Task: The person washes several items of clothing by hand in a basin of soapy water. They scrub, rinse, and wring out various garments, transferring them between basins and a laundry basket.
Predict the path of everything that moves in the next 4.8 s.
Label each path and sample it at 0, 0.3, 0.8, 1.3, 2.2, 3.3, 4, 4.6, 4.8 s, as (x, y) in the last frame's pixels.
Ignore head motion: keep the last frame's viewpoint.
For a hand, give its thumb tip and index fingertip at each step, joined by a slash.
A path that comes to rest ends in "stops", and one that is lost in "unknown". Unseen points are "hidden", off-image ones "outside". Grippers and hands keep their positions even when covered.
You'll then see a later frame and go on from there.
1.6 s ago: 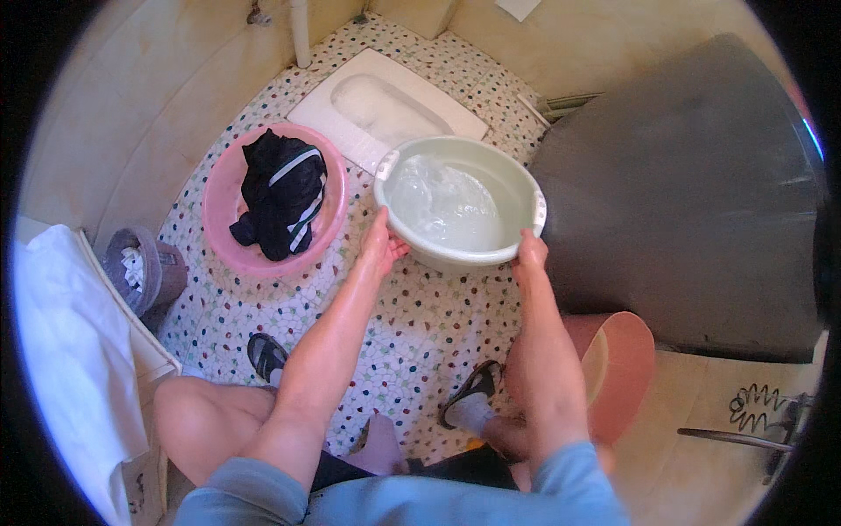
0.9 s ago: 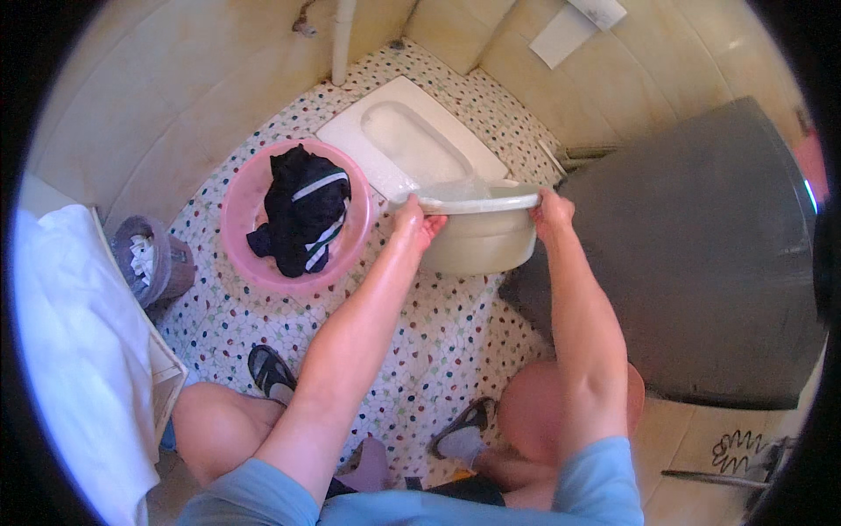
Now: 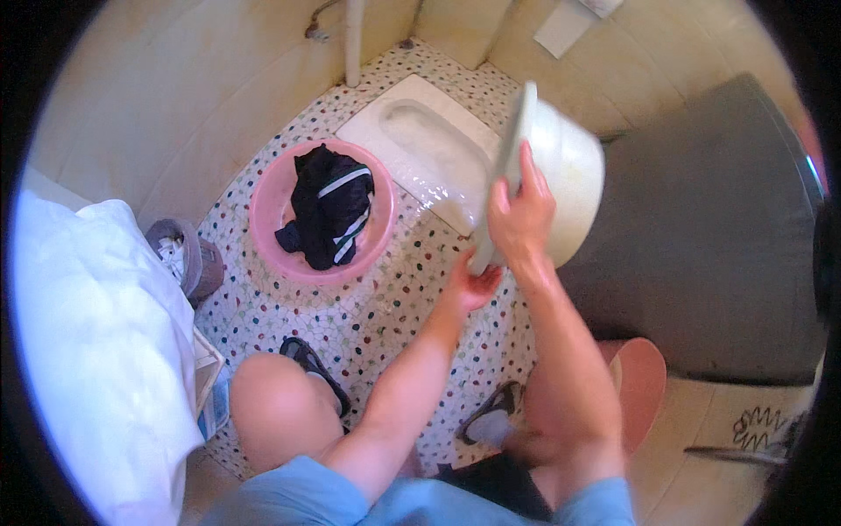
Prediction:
pale green wash basin: (545, 181) (468, 248) (461, 284) stops
white basin with green streaks: (610, 393) (610, 393) (584, 381) (587, 383) (599, 391) (619, 399) (551, 361) (590, 326) (658, 372)
left hand: (475, 247)/(489, 253) (432, 297)/(429, 291) (398, 326)/(392, 334) (400, 333)/(390, 327) (411, 344)/(410, 339) (477, 299)/(483, 305) (472, 288)/(476, 294) (454, 272)/(459, 275) (457, 307)/(441, 301)
right hand: (509, 181)/(529, 146) (591, 342)/(593, 332) (591, 416)/(583, 421) (590, 412)/(578, 411) (592, 405)/(591, 396) (619, 457)/(620, 447) (578, 419)/(577, 402) (631, 409)/(663, 374) (664, 449)/(696, 429)

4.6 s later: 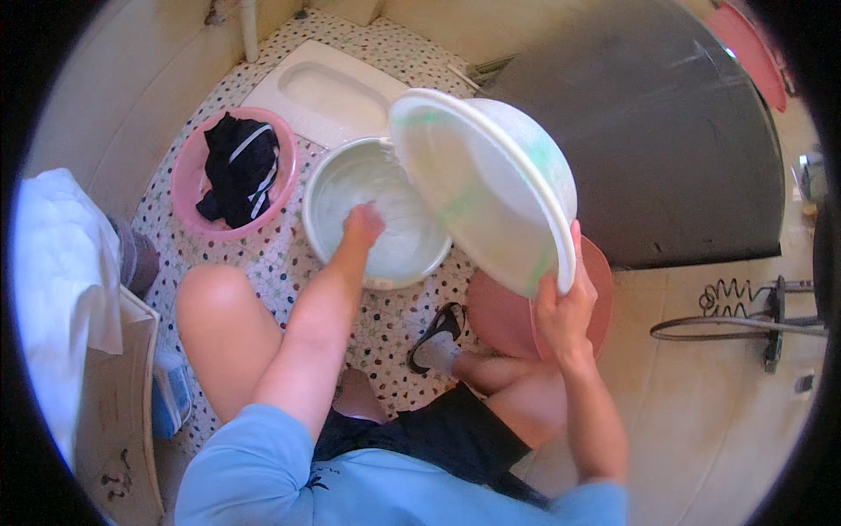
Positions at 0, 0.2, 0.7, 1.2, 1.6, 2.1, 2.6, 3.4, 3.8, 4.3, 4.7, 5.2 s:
white basin with green streaks: (484, 191) (579, 233) (563, 304) (530, 297) (527, 290) (558, 301) (597, 285) (476, 253) (470, 203) (604, 302) (547, 310) (538, 300)
left hand: (367, 204)/(372, 206) (374, 234)/(360, 234) (364, 299)/(351, 280) (369, 302)/(354, 281) (360, 298)/(349, 279) (355, 285)/(345, 271) (399, 218)/(393, 217) (384, 227)/(387, 234) (382, 226)/(378, 227) (363, 237)/(358, 238) (357, 241)/(353, 242) (356, 243)/(354, 246)
right hand: (559, 271)/(580, 225) (618, 317)/(646, 287) (558, 339)/(582, 332) (531, 315)/(530, 312) (532, 317)/(531, 315) (561, 335)/(560, 332) (598, 349)/(601, 338) (525, 301)/(527, 281) (548, 267)/(548, 232) (619, 362)/(626, 352) (544, 330)/(548, 330) (539, 319)/(537, 314)

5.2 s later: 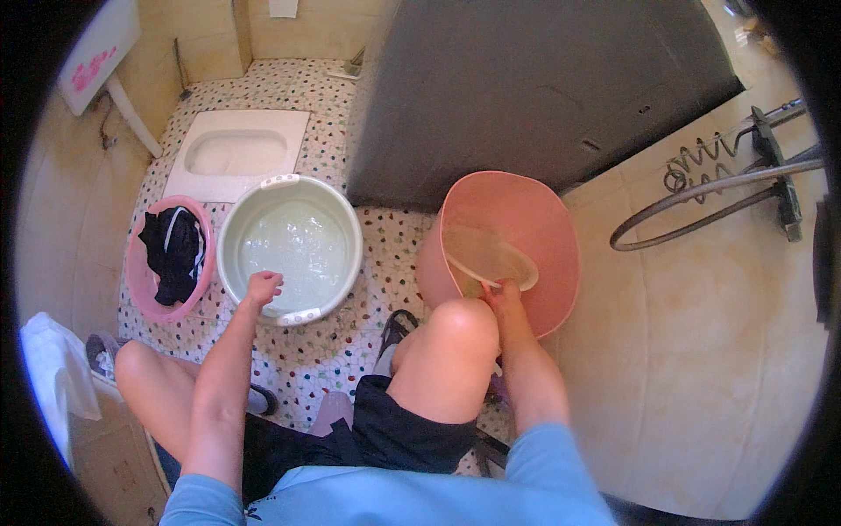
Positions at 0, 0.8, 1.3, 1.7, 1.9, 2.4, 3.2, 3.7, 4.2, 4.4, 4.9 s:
white basin with green streaks: (489, 259) (535, 227) (441, 219) (376, 214) (361, 185) (544, 203) (501, 253) (499, 221) (373, 213) (343, 189) (539, 204)
left hand: (280, 278)/(281, 281) (283, 261)/(286, 262) (285, 237)/(294, 238) (291, 248)/(293, 250) (298, 240)/(303, 240) (286, 262)/(286, 261) (282, 264)/(283, 265) (293, 247)/(298, 246) (301, 248)/(307, 249) (297, 237)/(303, 239) (273, 240)/(277, 238)
right hand: (497, 278)/(496, 274) (556, 286)/(558, 284) (511, 282)/(503, 268) (437, 253)/(432, 232) (429, 237)/(421, 200) (589, 282)/(608, 249) (521, 290)/(518, 285) (567, 281)/(566, 272) (437, 249)/(429, 226) (407, 240)/(393, 192) (572, 291)/(595, 261)

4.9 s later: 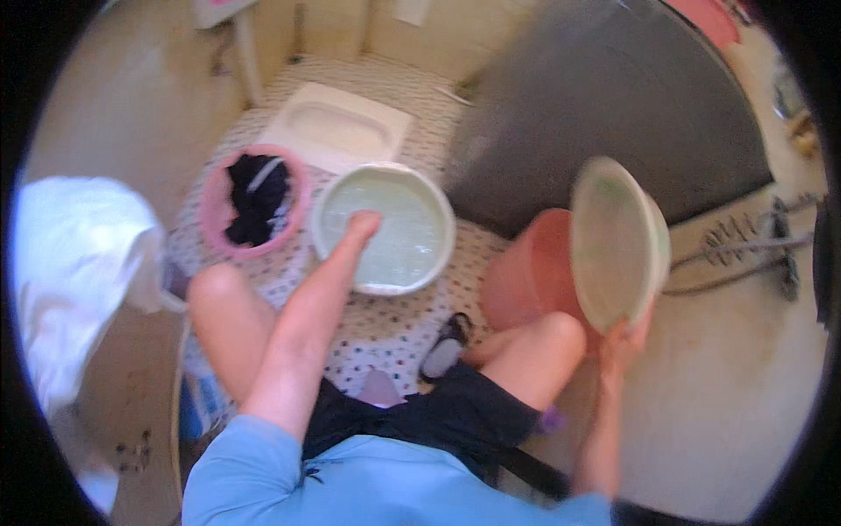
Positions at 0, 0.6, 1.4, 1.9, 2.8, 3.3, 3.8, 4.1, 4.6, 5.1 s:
white basin with green streaks: (618, 247) (554, 280) stops
dark shorts with white stripes: (256, 199) (266, 191) (256, 196) (225, 179) (239, 213) stops
light green garment: hidden hidden hidden (274, 176) (275, 177) (266, 212) (267, 177) (252, 181) (394, 189) (404, 211)
white socks with orange trim: hidden hidden hidden (267, 198) (274, 211) (278, 218) (276, 184) (253, 212) (385, 214) (381, 222)
left hand: (378, 216)/(380, 216) (267, 218)/(240, 209) (258, 217)/(242, 208) (231, 187)/(222, 195) (280, 196)/(262, 173) (252, 229)/(261, 212) (263, 197)/(264, 181) (256, 203)/(254, 191) (371, 205)/(381, 194) (364, 227)/(350, 220)
right hand: (628, 317)/(649, 297) (591, 340)/(597, 335) (629, 327)/(630, 327) (620, 278)/(621, 272) (560, 228)/(570, 217) (504, 246)/(495, 229) (513, 267)/(505, 243) (502, 278)/(496, 255) (458, 227)/(453, 225) (438, 202)/(440, 198)

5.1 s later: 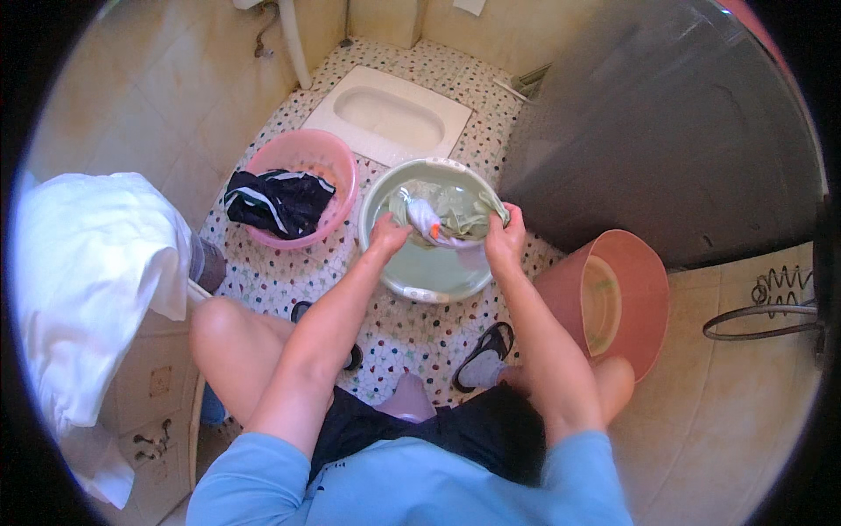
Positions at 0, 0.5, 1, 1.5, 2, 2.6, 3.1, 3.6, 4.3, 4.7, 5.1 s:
light green garment: (457, 214) (487, 196) (459, 223) (498, 169) (459, 195) (433, 235) (439, 234) (463, 169) (432, 216) (427, 236) (436, 212)
white socks with orange trim: (431, 225) (465, 240) (440, 239) stops
left hand: (413, 227)/(398, 217) (460, 203)/(458, 194) (426, 200)/(416, 199) (426, 146)/(407, 136) (421, 154)/(412, 144) (430, 241)/(422, 225) (419, 231)/(412, 223) (442, 100)/(435, 99) (434, 238)/(436, 221) (419, 273)/(415, 265) (409, 195)/(405, 196)
right hand: (495, 210)/(497, 205) (528, 176)/(526, 163) (529, 223)/(528, 230) (601, 135)/(592, 131) (552, 161)/(550, 156) (439, 240)/(443, 227) (465, 216)/(466, 220) (508, 155)/(508, 157) (444, 241)/(453, 230) (436, 272)/(440, 263) (465, 214)/(469, 212)

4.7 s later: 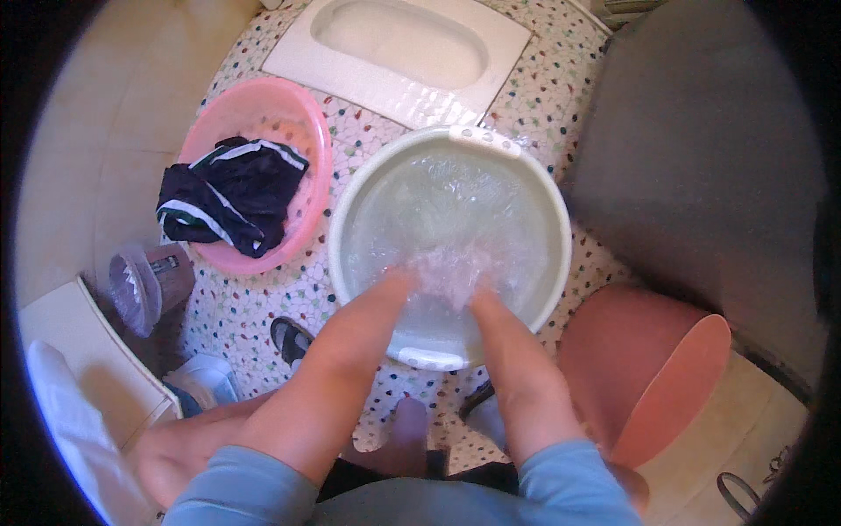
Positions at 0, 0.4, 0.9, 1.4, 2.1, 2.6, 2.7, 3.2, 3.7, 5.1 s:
light green garment: (444, 217) (455, 217) (528, 381) (463, 246) (474, 234) (527, 425) hidden (460, 266) hidden (480, 305)
white socks with orange trim: (451, 318) (451, 318) (451, 318) (451, 318) (453, 271) hidden hidden (473, 321) hidden outside
left hand: (429, 274)/(425, 255) (410, 191)/(405, 186) (715, 377)/(686, 257) (409, 255)/(394, 247) (437, 239)/(427, 237) unknown
right hand: (453, 267)/(461, 252) (503, 222)/(510, 212) (657, 274)/(664, 224) (442, 279)/(454, 261) (441, 252)/(451, 240) (575, 386)/(645, 288) unknown

